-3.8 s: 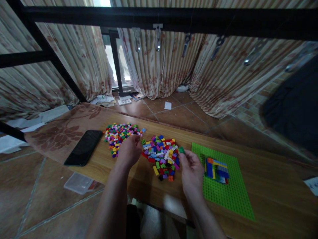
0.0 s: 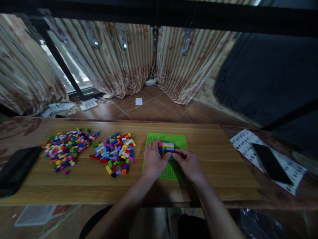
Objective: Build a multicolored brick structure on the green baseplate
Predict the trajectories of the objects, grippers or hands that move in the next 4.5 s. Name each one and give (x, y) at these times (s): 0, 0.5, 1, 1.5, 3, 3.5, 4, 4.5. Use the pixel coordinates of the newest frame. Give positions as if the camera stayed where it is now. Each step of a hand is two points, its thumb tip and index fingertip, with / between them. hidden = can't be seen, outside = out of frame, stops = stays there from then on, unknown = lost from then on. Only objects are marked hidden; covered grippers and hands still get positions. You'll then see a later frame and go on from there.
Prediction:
long red brick: (94, 157) (94, 157) (94, 157) (94, 157) (152, 154) (161, 149) (165, 152) (166, 153)
left hand: (167, 153)/(160, 141) (157, 151)/(158, 142) (159, 157)/(159, 146) (151, 156)/(154, 148) (146, 157)/(151, 156) (158, 153)/(161, 152) (167, 159)/(164, 153) (166, 162)/(164, 153)
right hand: (173, 153)/(172, 152) (178, 147)/(174, 147) (174, 149)/(174, 146) (172, 149)/(173, 146) (178, 144)/(177, 143) stops

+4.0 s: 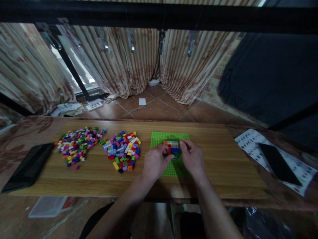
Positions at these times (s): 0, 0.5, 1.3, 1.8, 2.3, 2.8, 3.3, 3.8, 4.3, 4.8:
left hand: (171, 156)/(169, 151) (171, 159)/(168, 151) (164, 156)/(170, 152) (161, 155)/(166, 149) (114, 138)/(117, 135) (103, 151)/(107, 146) (107, 150)/(110, 149) (111, 149)/(112, 148) (111, 148)/(111, 148) (126, 144)/(127, 138)
right hand: (182, 141)/(179, 141) (182, 141)/(179, 141) (170, 146)/(175, 139) (170, 147)/(173, 140) (179, 141)/(178, 141) (179, 142)/(179, 142) (178, 142)/(179, 142) (177, 143)/(177, 143) (177, 143)/(177, 142) (169, 145)/(168, 141)

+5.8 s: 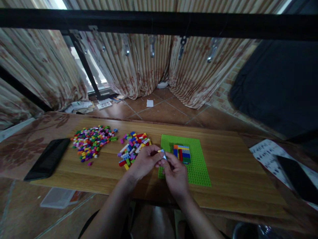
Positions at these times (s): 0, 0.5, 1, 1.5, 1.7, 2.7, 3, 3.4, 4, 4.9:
long light blue brick: (163, 155) (174, 150) (170, 152) (169, 154) (173, 150) (167, 151) (159, 146) (166, 154) (173, 160) (173, 161)
small yellow brick: (160, 151) (151, 153) hidden hidden hidden hidden hidden hidden hidden hidden
green baseplate with brick structure: (183, 159) (183, 159) (183, 159) (183, 159) (183, 159) (183, 159) (180, 158) (176, 163) stops
left hand: (167, 154)/(163, 158) (151, 155)/(151, 159) (165, 151)/(166, 159) (170, 152)/(169, 160) (173, 153)/(172, 160) (170, 150)/(168, 157) (162, 144)/(159, 151) (171, 155)/(167, 157) (174, 159)/(174, 160) (174, 156)/(174, 163)
right hand: (161, 159)/(159, 153) (175, 155)/(175, 146) (172, 157)/(173, 147) (177, 158)/(183, 145) (176, 164)/(182, 145) (177, 159)/(182, 142) (174, 163)/(174, 146) (170, 169)/(170, 149) (170, 168)/(170, 150) (174, 168)/(171, 151)

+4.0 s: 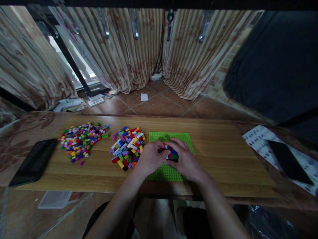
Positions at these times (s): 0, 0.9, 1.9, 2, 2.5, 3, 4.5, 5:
left hand: (168, 152)/(168, 153) (168, 149)/(168, 156) (166, 152)/(168, 156) (167, 152)/(168, 156) (166, 152)/(168, 155) (166, 152)/(168, 155) (130, 136)/(131, 141) (115, 155)/(120, 153)
right hand: (165, 161)/(164, 144) (168, 161)/(165, 144) (169, 160)/(166, 144) (169, 160)/(166, 144) (168, 160)/(166, 146) (168, 160)/(166, 148) (183, 142)/(183, 138) (180, 140)/(180, 139)

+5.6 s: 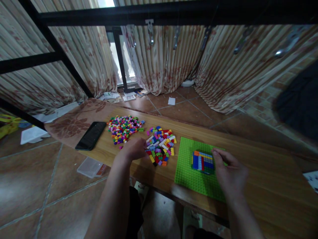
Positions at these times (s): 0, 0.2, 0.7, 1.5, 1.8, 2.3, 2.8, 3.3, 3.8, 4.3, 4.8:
short red brick: (146, 145) (146, 142) (144, 136) (196, 156) (194, 157) (197, 157) stops
left hand: (145, 157)/(146, 152) (146, 153)/(147, 152) (150, 141)/(150, 140) (193, 155)/(195, 156) (193, 155)/(198, 155) (195, 156)/(199, 157) (195, 155)/(197, 157) (195, 155)/(196, 156) (194, 155)/(196, 157) (186, 145)/(187, 149) (153, 127)/(152, 130)
right hand: (215, 152)/(213, 150) (215, 152)/(212, 150) (216, 152)/(213, 151) (220, 153)/(214, 151) (218, 153)/(213, 151) (218, 154)/(212, 151) (215, 154)/(210, 152) (202, 156)/(202, 151) (201, 156)/(199, 151) (211, 154)/(209, 150) (170, 166)/(166, 163)

